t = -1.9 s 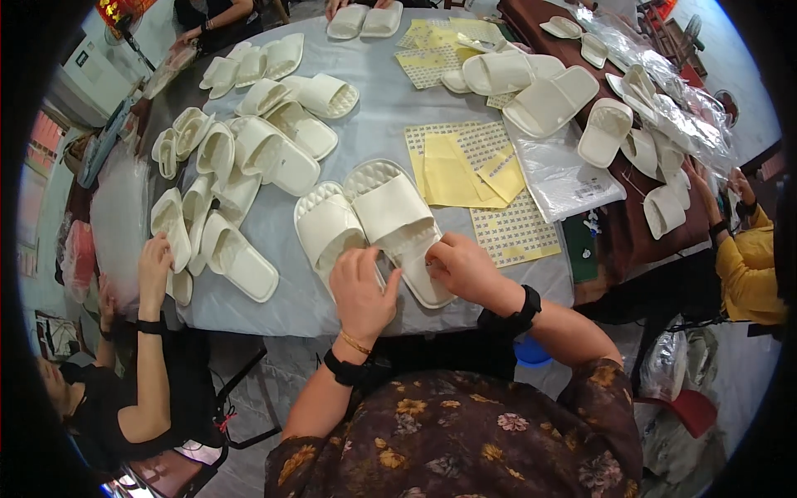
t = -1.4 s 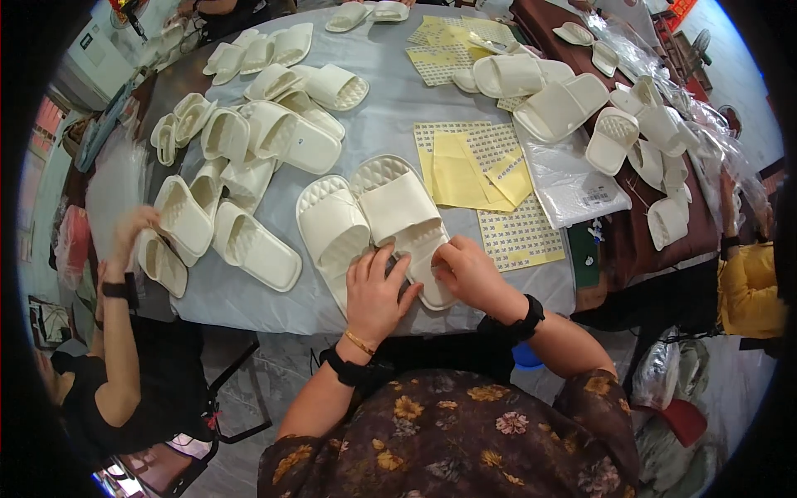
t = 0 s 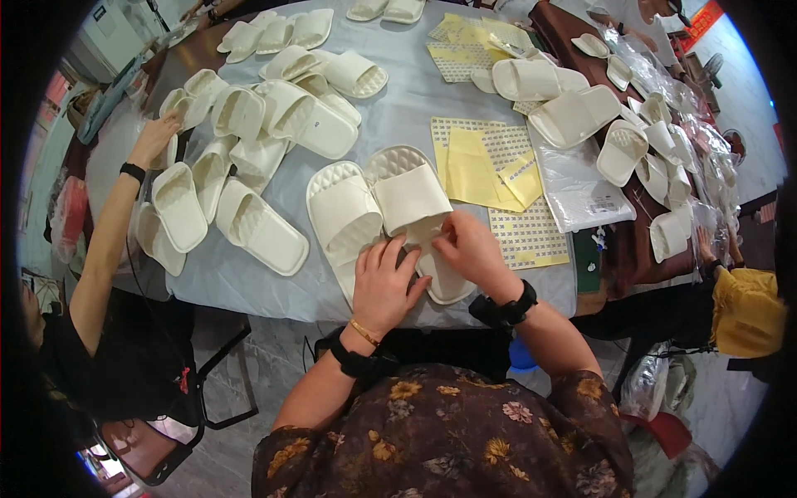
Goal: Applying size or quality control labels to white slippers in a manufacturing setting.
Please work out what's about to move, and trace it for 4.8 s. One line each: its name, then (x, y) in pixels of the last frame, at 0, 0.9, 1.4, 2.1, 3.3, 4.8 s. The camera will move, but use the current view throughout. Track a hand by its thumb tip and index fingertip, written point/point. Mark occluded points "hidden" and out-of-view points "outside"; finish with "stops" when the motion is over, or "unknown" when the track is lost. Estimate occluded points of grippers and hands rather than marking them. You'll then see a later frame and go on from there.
white slipper: (345, 224) (332, 246) (215, 131) (184, 122) (187, 108) (187, 108)
white slipper: (418, 218) (400, 236) (268, 144) (222, 125) (228, 130) (228, 130)
white slipper: (621, 152) (621, 152) (621, 152) (621, 152) (616, 150) (320, 245)
left hand: (426, 278)/(416, 251) (406, 237)/(371, 230) (242, 106)/(257, 115) (208, 120)/(201, 124) (322, 286)/(313, 258) (315, 260)/(306, 231)
right hand: (444, 236)/(450, 230) (458, 262)/(460, 257) (457, 261)/(458, 255) (554, 219)/(550, 215) (622, 144)/(629, 150) (428, 247)/(432, 227)

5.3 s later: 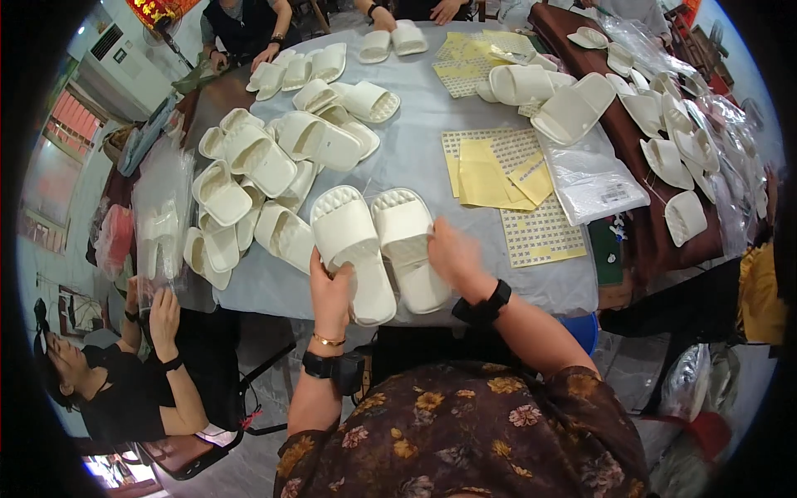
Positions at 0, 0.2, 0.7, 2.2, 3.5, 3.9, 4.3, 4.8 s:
white slipper: (352, 253) (363, 244) (363, 239) stops
white slipper: (411, 249) (425, 232) (426, 227) (421, 226) (426, 235) stops
left hand: (349, 266)/(327, 242) (366, 255)/(332, 228) (429, 268)/(422, 244) (433, 275)/(421, 240) (435, 277)/(427, 253) stops
right hand: (428, 240)/(437, 235) (451, 223)/(456, 221) (438, 250)/(438, 246) (432, 260)/(431, 247) (484, 190)/(486, 190) stops

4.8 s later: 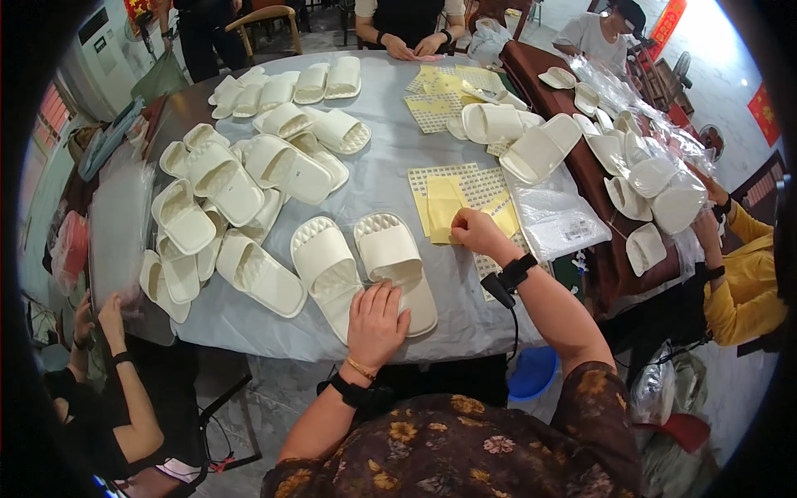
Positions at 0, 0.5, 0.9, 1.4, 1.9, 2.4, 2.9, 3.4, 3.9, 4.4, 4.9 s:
white slipper: hidden hidden hidden hidden hidden hidden hidden (597, 205) (575, 282) (578, 277) (577, 246)
right hand: (454, 231)/(456, 229) (453, 227)/(455, 227) (454, 233)/(453, 225) (464, 223)/(458, 225) (463, 232)/(460, 239) (523, 277)/(521, 273) (571, 288)/(572, 285) (572, 291)/(574, 286) (584, 299)/(586, 287) (611, 282)/(601, 283) (616, 240)/(623, 233)

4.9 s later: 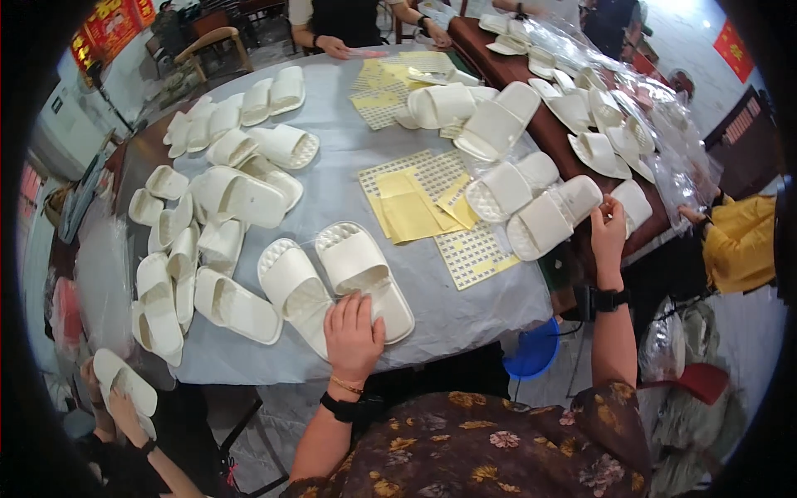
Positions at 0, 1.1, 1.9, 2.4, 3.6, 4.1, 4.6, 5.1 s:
left hand: (378, 320)/(367, 297) (384, 320)/(371, 299) (385, 321)/(372, 300) (385, 320)/(372, 298) (384, 319)/(371, 298) (384, 317)/(370, 294) (382, 316)/(374, 299) (349, 308)/(333, 292)
right hand: (594, 205)/(601, 195) (380, 234)/(367, 218) (367, 202)/(367, 199) (368, 201)/(367, 197) (394, 266)/(389, 257) (392, 300)/(385, 294) (402, 303)/(398, 289) (456, 302)/(449, 293)

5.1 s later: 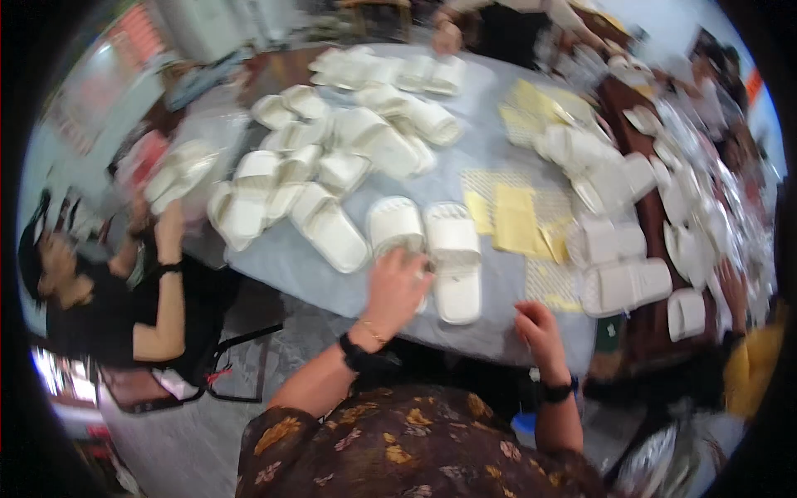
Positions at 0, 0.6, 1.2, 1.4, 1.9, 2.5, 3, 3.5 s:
white slipper: (397, 243) (392, 236) (395, 225) (396, 226) (403, 206) (288, 77) (293, 129) (293, 129)
white slipper: (453, 260) (458, 250) (453, 244) (453, 245) (436, 235) (309, 87) (314, 135) (314, 135)
white slipper: (624, 285) (624, 285) (624, 285) (624, 285) (624, 285) (622, 284) (648, 202) (493, 256)
white slipper: (606, 240) (606, 240) (606, 240) (606, 240) (606, 240) (606, 240) (618, 195) (432, 265)
left hand: (428, 277)/(422, 257) (430, 239)/(421, 238) (439, 230)/(431, 226) (436, 228)/(430, 232) (413, 220)/(408, 214) (284, 84)/(275, 77) (421, 260)/(420, 213) (431, 274)/(421, 250)
right hand: (517, 318)/(514, 308) (528, 318)/(527, 312) (530, 318)/(529, 313) (530, 318)/(528, 314) (530, 320)/(527, 313) (607, 285)/(622, 267) (670, 235)/(664, 202) (519, 274)/(517, 226)

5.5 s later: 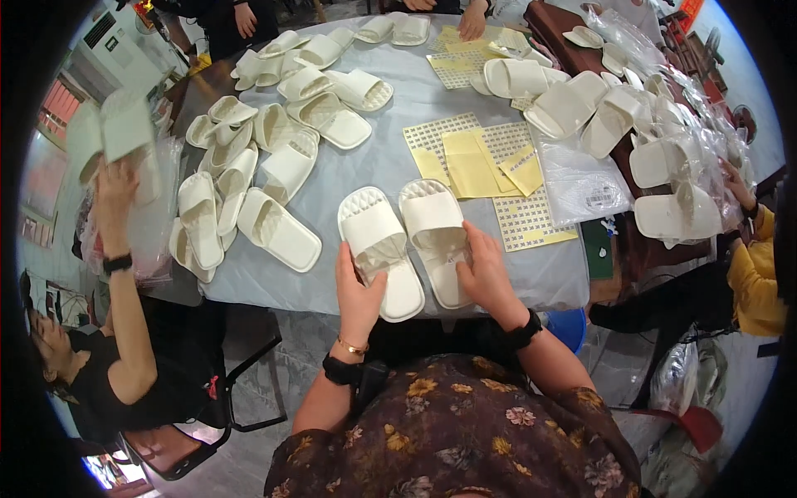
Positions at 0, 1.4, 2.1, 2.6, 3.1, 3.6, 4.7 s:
white slipper: (441, 240) (427, 225) (426, 224) (429, 226) (427, 226) (428, 226) (384, 222)
white slipper: (380, 251) (366, 231) (364, 229) (365, 230) (365, 229) (365, 229) (333, 195)
left hand: (377, 271)/(344, 244) (432, 274)/(419, 238) (430, 274)/(420, 239) (430, 274)/(419, 239) (432, 274)/(419, 239) (433, 273)/(419, 239) (391, 227)/(360, 228)
right hand: (466, 262)/(470, 222) (447, 252)/(444, 244) (444, 242)/(447, 242) (451, 244)/(452, 243) (440, 244)/(446, 240) (443, 235)/(454, 229) (460, 243)/(461, 236)

